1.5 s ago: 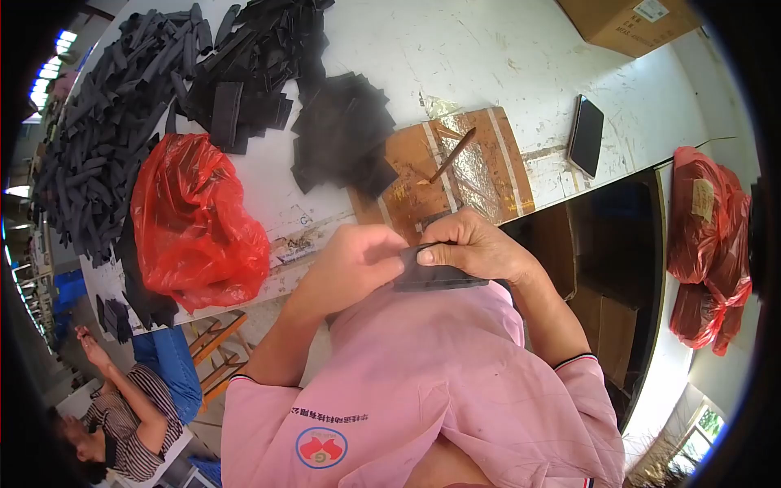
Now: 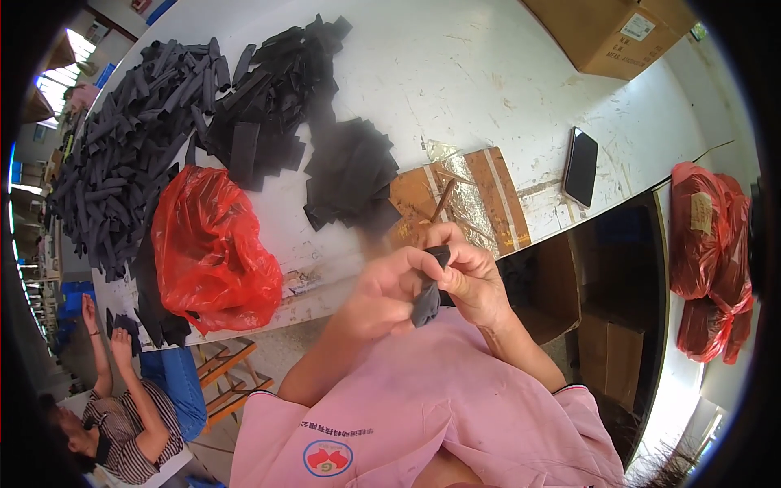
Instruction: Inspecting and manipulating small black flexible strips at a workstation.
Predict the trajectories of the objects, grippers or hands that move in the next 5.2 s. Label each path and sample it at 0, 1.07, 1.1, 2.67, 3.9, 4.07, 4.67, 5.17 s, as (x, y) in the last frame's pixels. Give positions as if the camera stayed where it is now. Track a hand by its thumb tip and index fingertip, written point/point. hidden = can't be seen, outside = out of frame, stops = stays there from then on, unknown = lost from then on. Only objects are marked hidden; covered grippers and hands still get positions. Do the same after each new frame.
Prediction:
black fabric sleeve: (430, 288) (439, 191) (434, 194) (455, 196) (535, 280) hidden hidden hidden
black fabric sleeve: (244, 152) (244, 152) (244, 152) (244, 152) (288, 168) (387, 252) (475, 255) (471, 250)
left hand: (418, 309)/(434, 270) (406, 187)/(430, 158) (408, 187)/(427, 166) (465, 203)/(457, 190) (273, 174)/(271, 171) (363, 247)/(361, 241) (421, 277)/(422, 264) (436, 285)/(434, 272)
right hand: (436, 267)/(438, 273) (452, 172)/(453, 199) (452, 176)/(452, 201) (438, 221)/(445, 215) (523, 294)/(538, 303) (477, 289)/(475, 280) (460, 259)/(451, 252) (457, 255)/(448, 257)

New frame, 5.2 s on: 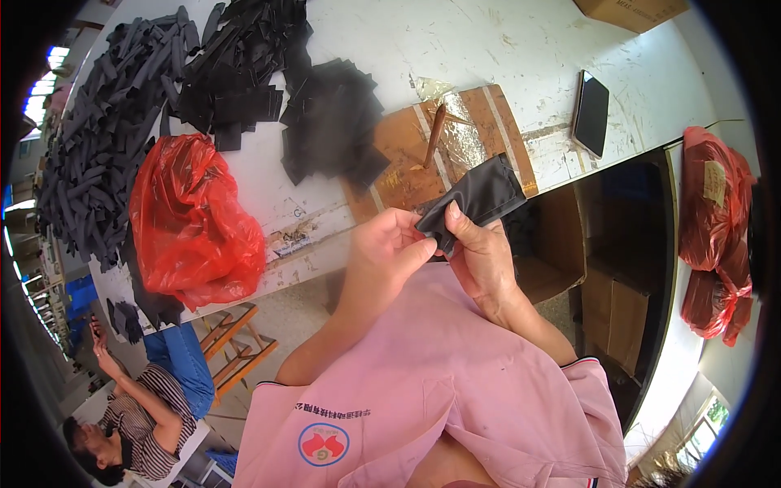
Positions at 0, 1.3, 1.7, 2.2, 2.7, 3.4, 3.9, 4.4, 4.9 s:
black fabric sleeve: (473, 203) (401, 177) (414, 181) (441, 193) (448, 183) (427, 122) (423, 86) (486, 124) (477, 131)
left hand: (433, 241)/(430, 226) (399, 224)/(390, 201) (381, 201)/(386, 185) (427, 233)/(419, 189) (409, 206)/(399, 199) (398, 128)/(414, 108) (398, 137)/(407, 115) (476, 156)/(472, 149) (453, 148)/(463, 129)
right hand: (456, 206)/(445, 209) (416, 217)/(414, 216) (414, 204)/(415, 217) (437, 208)/(439, 211) (431, 198)/(448, 196) (441, 118)/(442, 148) (429, 149)/(452, 134) (429, 165)/(441, 160) (428, 166)/(436, 155)

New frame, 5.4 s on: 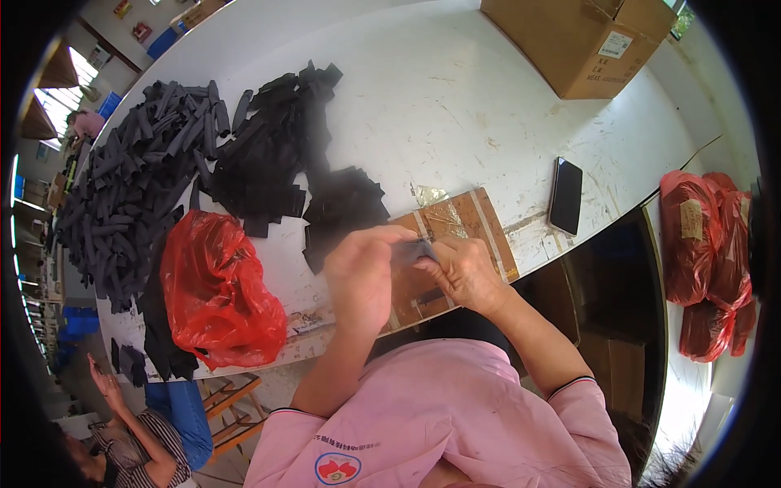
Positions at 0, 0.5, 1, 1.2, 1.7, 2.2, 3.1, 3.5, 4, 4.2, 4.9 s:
black fabric sleeve: (412, 251) (509, 191) (554, 305) hidden hidden hidden hidden hidden hidden hidden hidden
black fabric sleeve: hidden hidden (265, 209) (273, 235) (407, 290) (406, 291) (387, 284) (390, 287) (404, 357) (411, 319) (418, 240)
black fabric sleeve: hidden hidden (287, 204) (295, 220) (375, 258) (382, 250) (382, 250) (382, 250) (382, 250) (382, 250) hidden
left hand: (372, 245)/(388, 236) (325, 207)/(321, 199) (254, 209)/(249, 208) (279, 238)/(276, 231) (373, 322)/(373, 314) (385, 323)/(383, 312) (380, 309)/(375, 301) (376, 301)/(373, 284) (389, 368)/(399, 329) (408, 330)/(410, 307) (394, 238)/(407, 213)
right hand: (416, 267)/(442, 264) (465, 238)/(474, 262) (538, 307)/(530, 328) (507, 299)/(509, 312) (394, 300)/(394, 295) (395, 293)/(393, 299) (402, 305)/(402, 299) (397, 304)/(400, 310) (407, 326)/(408, 331) (427, 309)/(428, 314) (435, 216)/(433, 234)

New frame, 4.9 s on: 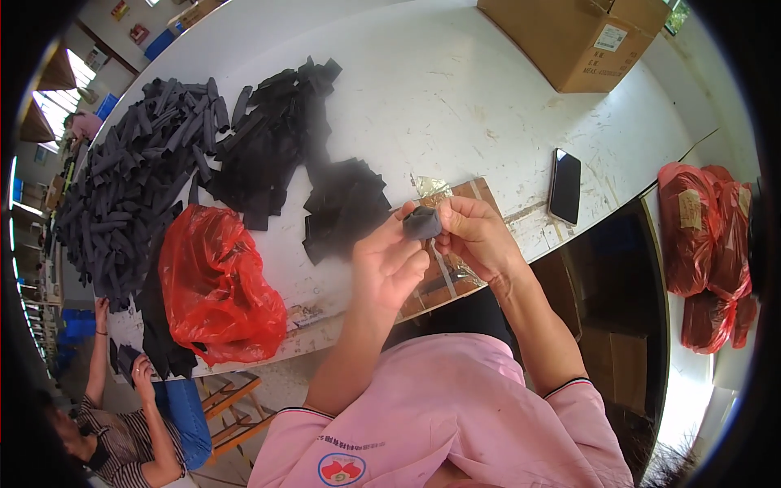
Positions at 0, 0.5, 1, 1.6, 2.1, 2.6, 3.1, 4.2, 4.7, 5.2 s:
black fabric sleeve: (421, 224) (422, 231) (411, 223) (437, 227) (446, 235) (414, 229) (410, 213) hidden hidden hidden
black fabric sleeve: hidden hidden hidden hidden hidden hidden hidden (433, 312) (419, 278) (413, 263)
left hand: (397, 222)/(410, 197) (401, 226)/(408, 205) (393, 219)/(402, 209) (456, 245)/(449, 224) (450, 234)/(443, 229) (371, 217)/(393, 211) (383, 221)/(381, 210) (395, 282)/(408, 274) (412, 292)/(409, 290) (409, 294)/(401, 282)
right hand: (438, 201)/(436, 219) (428, 221)/(428, 237) (424, 250)/(445, 232) (430, 250)/(438, 250) (422, 254)/(434, 250) (419, 251)/(444, 250) (434, 236)/(456, 246) (437, 298)/(437, 303) (437, 288)/(447, 264) (426, 286)/(428, 280)

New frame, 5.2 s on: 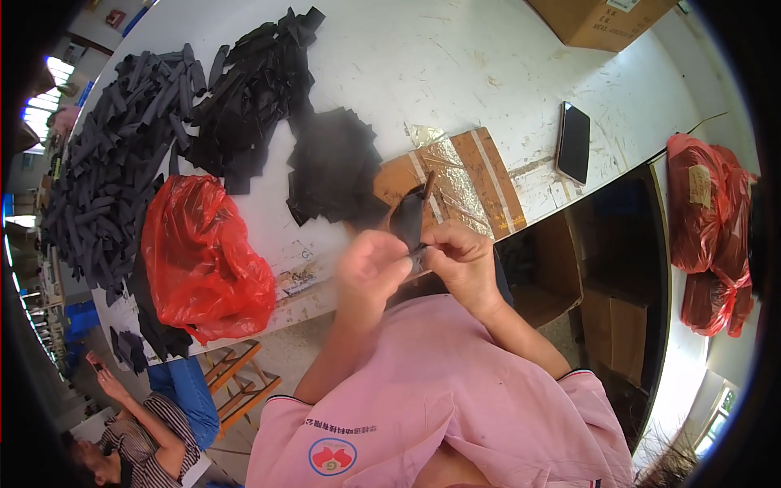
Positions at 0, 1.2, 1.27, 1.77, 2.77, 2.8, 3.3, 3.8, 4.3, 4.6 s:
black fabric sleeve: (409, 222) (442, 240) (440, 235) (415, 186) (436, 190) (435, 186) (427, 175) (432, 189) (402, 162) (579, 216)
left hand: (406, 260)/(396, 247) (424, 215)/(414, 207) (415, 203)/(411, 194) (387, 173)/(402, 151) (411, 184)/(400, 151) (415, 186)/(410, 157) (455, 200)/(449, 173) (396, 183)/(411, 167) (366, 185)/(370, 175) (378, 230)/(364, 211)
right hand: (425, 250)/(426, 244) (436, 220)/(458, 217) (439, 202)/(459, 204) (426, 160)/(432, 187) (437, 173)/(441, 187) (445, 179)/(450, 186) (426, 207)/(437, 195) (423, 208)/(444, 194) (429, 205)/(449, 194) (558, 226)/(543, 247)

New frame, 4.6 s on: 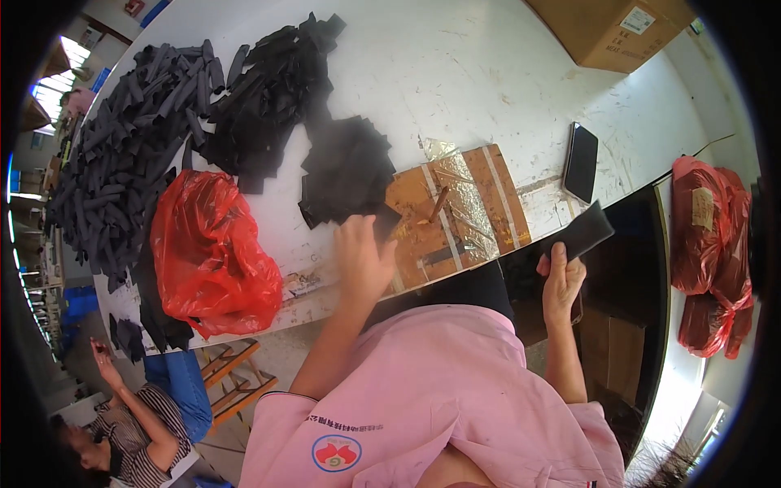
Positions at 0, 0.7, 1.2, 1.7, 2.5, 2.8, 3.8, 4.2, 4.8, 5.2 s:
black fabric sleeve: (383, 223) (431, 299) (441, 307) (405, 242) (412, 278) (419, 262) (426, 206) (420, 209) (443, 208) (414, 208)
left hand: (386, 240)/(373, 221) (402, 289)/(408, 281) (414, 285)/(418, 278) (412, 272)/(410, 267) (414, 285)/(414, 248) (430, 284)/(428, 255) (419, 200)/(421, 172) (411, 216)/(412, 191) (461, 212)/(459, 192) (382, 196)/(399, 189)
right hand: (559, 244)/(545, 263) (431, 303)/(436, 290) (438, 297)/(442, 295) (424, 276)/(428, 263) (433, 262)/(427, 275) (436, 268)/(440, 264) (443, 185)/(444, 206) (428, 226)/(447, 218) (434, 226)/(444, 217) (420, 228)/(450, 226)

